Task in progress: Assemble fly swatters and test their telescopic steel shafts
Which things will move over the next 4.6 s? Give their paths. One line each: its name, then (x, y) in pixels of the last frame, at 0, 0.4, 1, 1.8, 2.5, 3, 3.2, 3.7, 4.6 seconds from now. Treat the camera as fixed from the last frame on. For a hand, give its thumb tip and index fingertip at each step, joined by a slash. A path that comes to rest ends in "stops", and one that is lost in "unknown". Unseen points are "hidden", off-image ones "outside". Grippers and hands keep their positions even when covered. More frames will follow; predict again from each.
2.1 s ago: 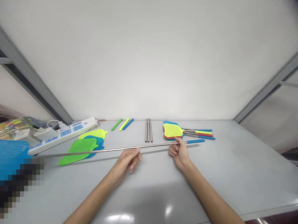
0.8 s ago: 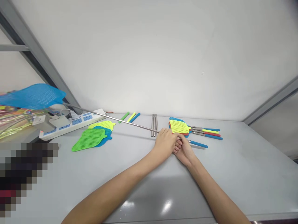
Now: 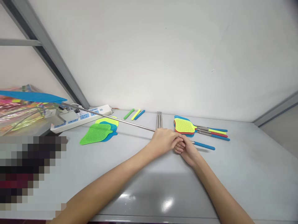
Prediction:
blue fly swatter with telescopic steel shaft: (111, 118) (115, 121) (115, 117) (109, 113) (109, 113) (109, 112) (108, 112) (110, 112) (122, 119)
left hand: (182, 139)/(178, 139) (180, 138)/(170, 138) (177, 136)/(164, 137) (167, 133)/(154, 133) (165, 130)/(150, 132) (165, 129)/(149, 132) (164, 129)/(150, 131) (161, 124)/(150, 126) (170, 133)/(160, 135)
right hand: (179, 135)/(185, 145) (179, 134)/(186, 145) (182, 134)/(190, 144) (184, 132)/(192, 143) (188, 131)/(194, 141) (189, 131)/(197, 141) (190, 131)/(198, 141) (201, 129)/(206, 141) (182, 133)/(176, 135)

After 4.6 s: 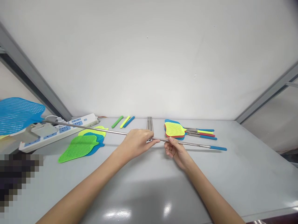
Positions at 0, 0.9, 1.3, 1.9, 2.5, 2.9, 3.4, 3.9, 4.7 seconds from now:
blue fly swatter with telescopic steel shaft: (107, 131) (158, 133) (174, 146) (175, 149) (174, 153) (175, 155) (181, 153) (183, 144) (173, 148)
left hand: (159, 141)/(149, 143) (147, 133)/(134, 138) (159, 145)/(148, 148) (160, 149)/(151, 153) (161, 153)/(154, 156) (164, 155)/(156, 160) (166, 154)/(160, 161) (159, 143)/(147, 148) (153, 145)/(142, 149)
right hand: (171, 139)/(166, 141) (198, 131)/(193, 135) (175, 137)/(171, 148) (172, 141)/(168, 159) (168, 145)/(164, 163) (166, 147)/(162, 168) (165, 145)/(165, 162) (179, 137)/(178, 150) (173, 141)/(169, 159)

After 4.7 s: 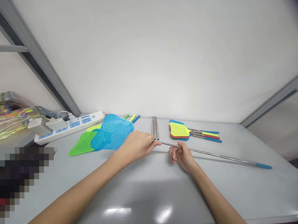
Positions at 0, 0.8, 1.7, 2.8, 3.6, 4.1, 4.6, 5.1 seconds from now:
blue fly swatter with telescopic steel shaft: (179, 147) (184, 152) (189, 155) (196, 148) (192, 151) (193, 153) (196, 155) (199, 155)
left hand: (160, 143)/(148, 146) (167, 148)/(154, 155) (169, 151)/(160, 163) (142, 122)/(136, 124) (142, 122)/(133, 124) (144, 123)/(136, 120) (147, 126)/(137, 128) (149, 127)/(139, 129)
right hand: (179, 141)/(175, 158) (174, 144)/(169, 164) (168, 147)/(165, 166) (181, 140)/(178, 157) (178, 141)/(173, 161) (177, 142)/(171, 162) (175, 143)/(170, 163) (175, 144)/(169, 163)

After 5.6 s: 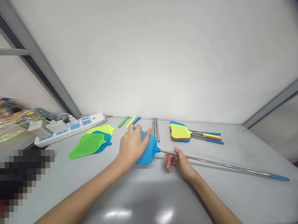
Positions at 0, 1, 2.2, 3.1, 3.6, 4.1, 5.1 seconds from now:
blue fly swatter with telescopic steel shaft: (200, 160) (202, 158) (193, 147) (195, 154) stops
left hand: (150, 131)/(141, 132) (152, 135)/(145, 138) (165, 152)/(158, 156) (168, 166)/(162, 170) (168, 166)/(161, 173) (168, 166)/(162, 173) (170, 166)/(164, 173)
right hand: (174, 147)/(169, 167) (173, 146)/(168, 164) (197, 137)/(198, 150) (202, 142)/(198, 152) (200, 144)/(197, 153) (198, 146)/(194, 156) (196, 146)/(192, 157)

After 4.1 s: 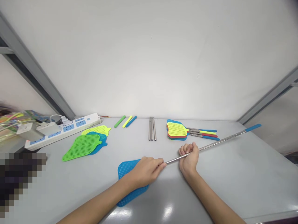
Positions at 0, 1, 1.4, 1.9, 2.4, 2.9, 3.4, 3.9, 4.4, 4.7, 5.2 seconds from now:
blue fly swatter with telescopic steel shaft: (191, 153) (193, 153) (193, 153) (193, 154) (193, 153) (192, 153) (188, 154) (188, 151) (186, 148) (180, 148) (180, 149)
left hand: (165, 164)/(159, 172) (167, 164)/(161, 172) (168, 165)/(161, 172) (169, 165)/(162, 172) (169, 165)/(162, 171) (168, 164)/(161, 171) (166, 164)/(162, 166) (163, 163)/(157, 164) (160, 157)/(154, 162) (156, 156)/(150, 161) (156, 157)/(149, 162)
right hand: (194, 143)/(191, 153) (192, 144)/(189, 154) (190, 145)/(188, 155) (189, 145)/(186, 155) (187, 146)/(185, 156) (186, 146)/(183, 157) (180, 147)/(173, 155) (176, 145)/(169, 154) (175, 142)/(172, 148) (185, 139)/(182, 145) (185, 140)/(183, 147)

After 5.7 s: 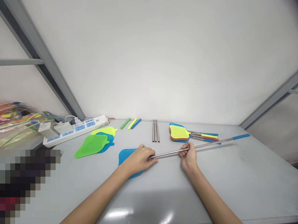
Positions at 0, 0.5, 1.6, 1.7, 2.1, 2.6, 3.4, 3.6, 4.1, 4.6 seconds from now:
blue fly swatter with telescopic steel shaft: (183, 150) (184, 148) (177, 149) stops
right hand: (188, 142)/(186, 147) (190, 141)/(189, 147) (193, 139)/(194, 141) (193, 139)/(195, 143) (193, 140)/(196, 146) stops

